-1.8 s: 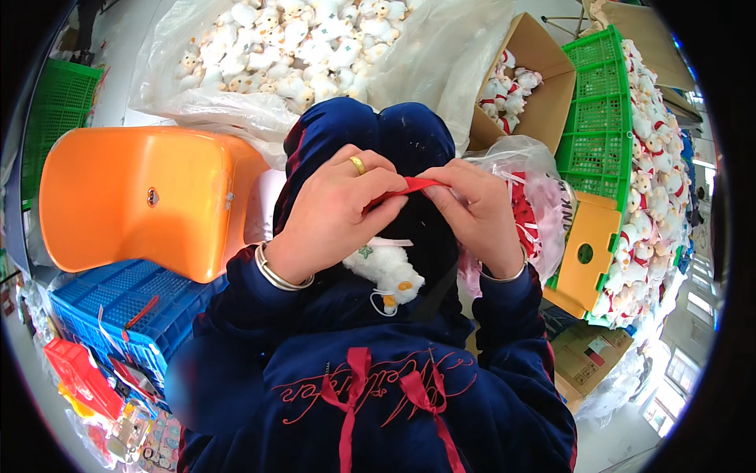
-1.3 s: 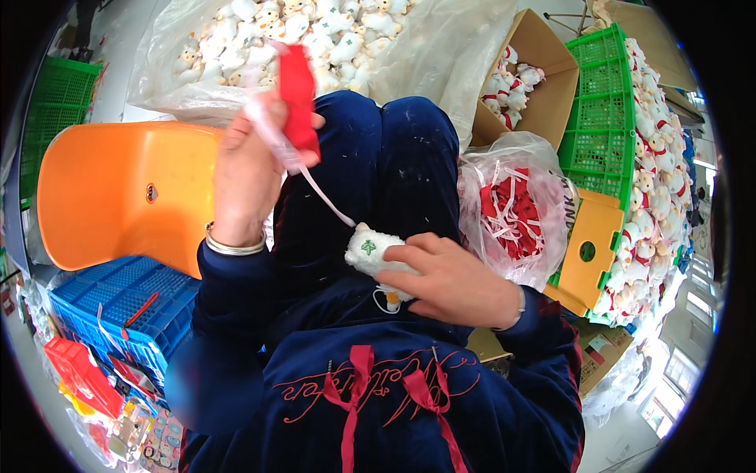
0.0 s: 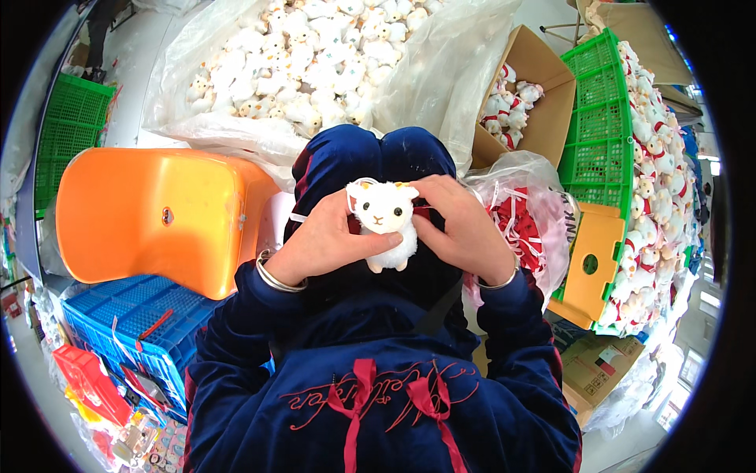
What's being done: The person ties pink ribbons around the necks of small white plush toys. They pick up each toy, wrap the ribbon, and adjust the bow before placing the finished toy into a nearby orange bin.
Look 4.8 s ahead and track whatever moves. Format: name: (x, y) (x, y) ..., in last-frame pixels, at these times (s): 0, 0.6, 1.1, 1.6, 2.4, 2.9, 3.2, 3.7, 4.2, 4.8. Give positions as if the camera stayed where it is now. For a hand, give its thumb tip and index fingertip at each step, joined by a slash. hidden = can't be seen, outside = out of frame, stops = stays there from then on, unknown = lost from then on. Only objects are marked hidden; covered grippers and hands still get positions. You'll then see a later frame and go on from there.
small white plush sheep: (386, 222) (386, 197) (385, 183) (388, 179) (388, 181) (385, 177) (385, 181) (390, 184) (394, 181) (396, 179)
red cape with pink ribbon ties: (419, 209) (423, 196) (363, 189) (365, 183) (372, 188) (407, 170) (400, 173) (382, 162) (386, 151) (409, 153)
left hand: (397, 238)/(396, 203) (394, 214)/(372, 200) (391, 208)/(356, 194) (389, 195)/(366, 185) (390, 193)/(367, 191) (383, 170)/(378, 167) (390, 163)/(388, 164) (399, 169)/(406, 158) (398, 169)/(391, 169) (396, 162)/(397, 156)
right hand: (420, 212)/(414, 197) (409, 194)/(413, 191) (406, 189)/(412, 187) (408, 184)/(416, 184) (407, 188)/(411, 183) (404, 173)/(406, 166) (403, 177)/(402, 167) (396, 165)/(397, 162) (398, 152)/(398, 149) (411, 138)/(410, 134)

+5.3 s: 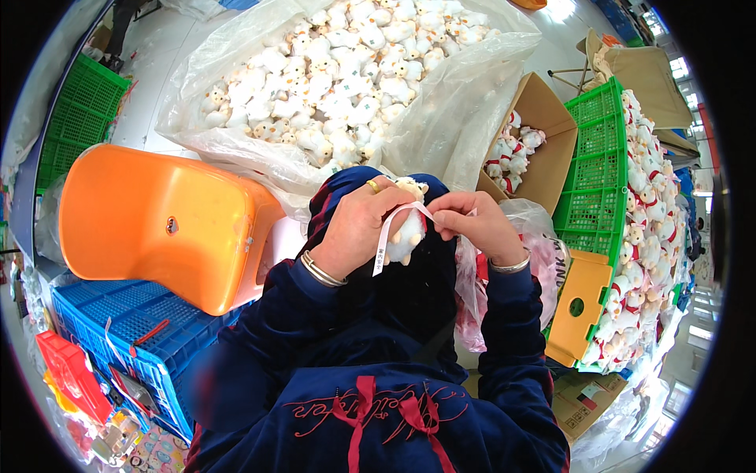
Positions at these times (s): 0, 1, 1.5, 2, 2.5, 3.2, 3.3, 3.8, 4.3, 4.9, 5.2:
red cape with pink ribbon ties: (421, 210) (420, 203) (411, 205) (419, 212) (421, 210) (399, 218) (397, 221) (406, 216) (392, 253) (419, 221) (420, 223)
left hand: (407, 212)/(411, 199) (407, 205)/(411, 195) (404, 208)/(408, 198) (403, 213)/(410, 202) (398, 220)/(395, 213) (391, 222)/(394, 214) (395, 228)/(402, 218) (402, 220)/(400, 222) (405, 221)/(406, 219) (410, 220)/(414, 218) (414, 223)/(416, 217)
right hand: (436, 214)/(426, 211) (434, 200)/(424, 202) (410, 202)/(419, 197) (424, 209)/(423, 211) (447, 182)/(438, 194) (405, 222)/(406, 208) (404, 222)/(404, 210) (411, 217)/(411, 211) (414, 214)/(411, 215) (421, 208)/(418, 213) (420, 210)/(417, 211)

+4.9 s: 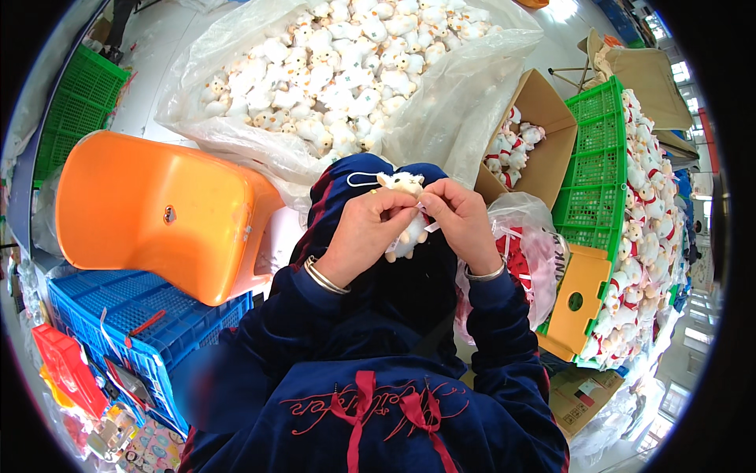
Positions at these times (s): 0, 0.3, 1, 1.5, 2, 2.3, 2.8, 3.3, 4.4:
left hand: (413, 208)/(416, 207) (416, 211)/(418, 206) (412, 217)/(413, 214) (421, 213)/(417, 218) (417, 215)/(415, 212) (418, 218)/(417, 217) (416, 223)/(420, 222) (417, 224)/(414, 220) (410, 212)/(412, 212)
right hand: (424, 197)/(421, 201) (422, 198)/(420, 200) (433, 217)/(434, 223) (437, 209)/(429, 225) (430, 220)/(427, 225) (428, 213)/(424, 205) (427, 210)/(425, 207) (424, 199)/(430, 205) (424, 216)/(424, 209)

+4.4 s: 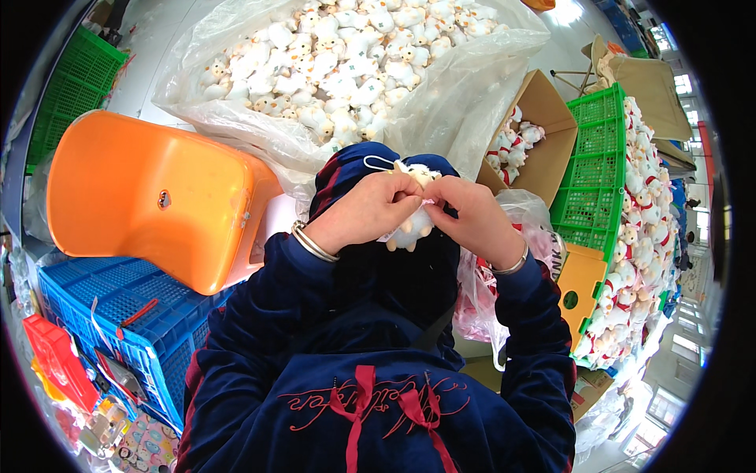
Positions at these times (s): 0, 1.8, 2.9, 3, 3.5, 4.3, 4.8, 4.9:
small white plush sheep: (412, 213) (414, 213) (414, 211) (415, 211) (412, 210) (404, 213) (397, 218) (401, 224)
red cape with pink ribbon ties: (425, 203) (424, 207) (423, 213) (422, 211) (422, 208) (417, 224) (408, 231) (409, 237)
left hand: (416, 203)/(417, 204) (417, 215)/(416, 211) (416, 212)/(414, 207) (415, 211)/(412, 208) (404, 214)/(404, 207) (407, 218)/(398, 225) (388, 221)/(390, 242) (392, 236)/(392, 246)
right hand: (430, 208)/(430, 201) (434, 220)/(429, 210) (426, 216)/(429, 207) (427, 216)/(430, 205) (431, 218)/(433, 212) (420, 235)/(420, 225) (413, 261)/(416, 255) (429, 241)/(427, 236)

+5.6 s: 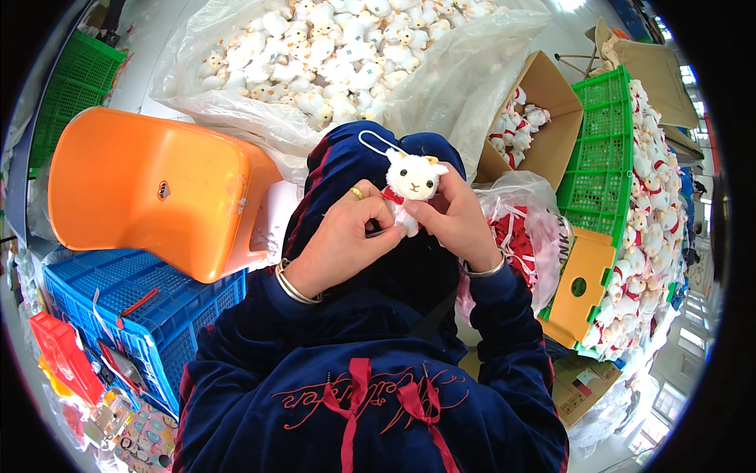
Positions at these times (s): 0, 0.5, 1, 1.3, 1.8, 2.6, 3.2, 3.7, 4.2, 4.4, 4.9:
small white plush sheep: (409, 192) (405, 173) (407, 163) (410, 158) (415, 156) (420, 153) (423, 154) (419, 153) stops
red cape with pink ribbon ties: (395, 199) (403, 193) (410, 184) (409, 177) (419, 177) (420, 175) (421, 177) (417, 171) (421, 171) (417, 167) (418, 166)
left hand: (400, 232)/(384, 231) (386, 191)/(379, 190) (393, 177)/(388, 181) (399, 167)/(395, 172) (410, 174)/(396, 175) (409, 171)/(397, 173) (409, 172)/(399, 173) (403, 160)/(397, 168) (408, 158)/(393, 144) (416, 164)/(401, 146) (399, 155)/(395, 154)
right hand: (407, 203)/(411, 169) (397, 199)/(413, 152) (397, 190)/(413, 150) (400, 190)/(414, 147) (461, 163)/(461, 158) (428, 174)/(427, 178) (430, 170)/(427, 179) (435, 164)/(433, 174) (433, 163)/(426, 172) (429, 164)/(424, 172) (443, 159)/(427, 173)

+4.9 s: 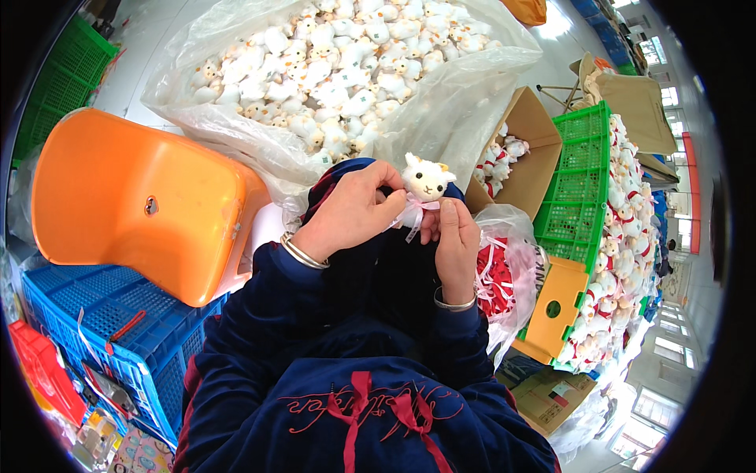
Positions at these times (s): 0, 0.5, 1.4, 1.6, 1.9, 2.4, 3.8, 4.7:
small white plush sheep: (422, 190) (423, 189) (426, 190) (427, 189) (427, 188) (429, 190) (430, 199) (544, 163)
red cape with pink ribbon ties: (419, 206) (417, 203) (422, 208) (427, 211) (425, 208) (424, 210) (428, 212) (538, 170)
left hand: (403, 195)/(398, 193) (408, 194)/(399, 200) (419, 207)/(399, 199) (420, 204)/(403, 198) (420, 203)/(406, 196) (418, 205)/(403, 197) (422, 229)/(418, 185) (399, 214)/(407, 194)
right hand: (444, 201)/(427, 212) (430, 199)/(429, 211) (425, 215)/(426, 223) (435, 205)/(430, 212) (434, 201)/(430, 210) (436, 205)/(429, 215) (435, 222)/(441, 175) (532, 183)/(549, 170)

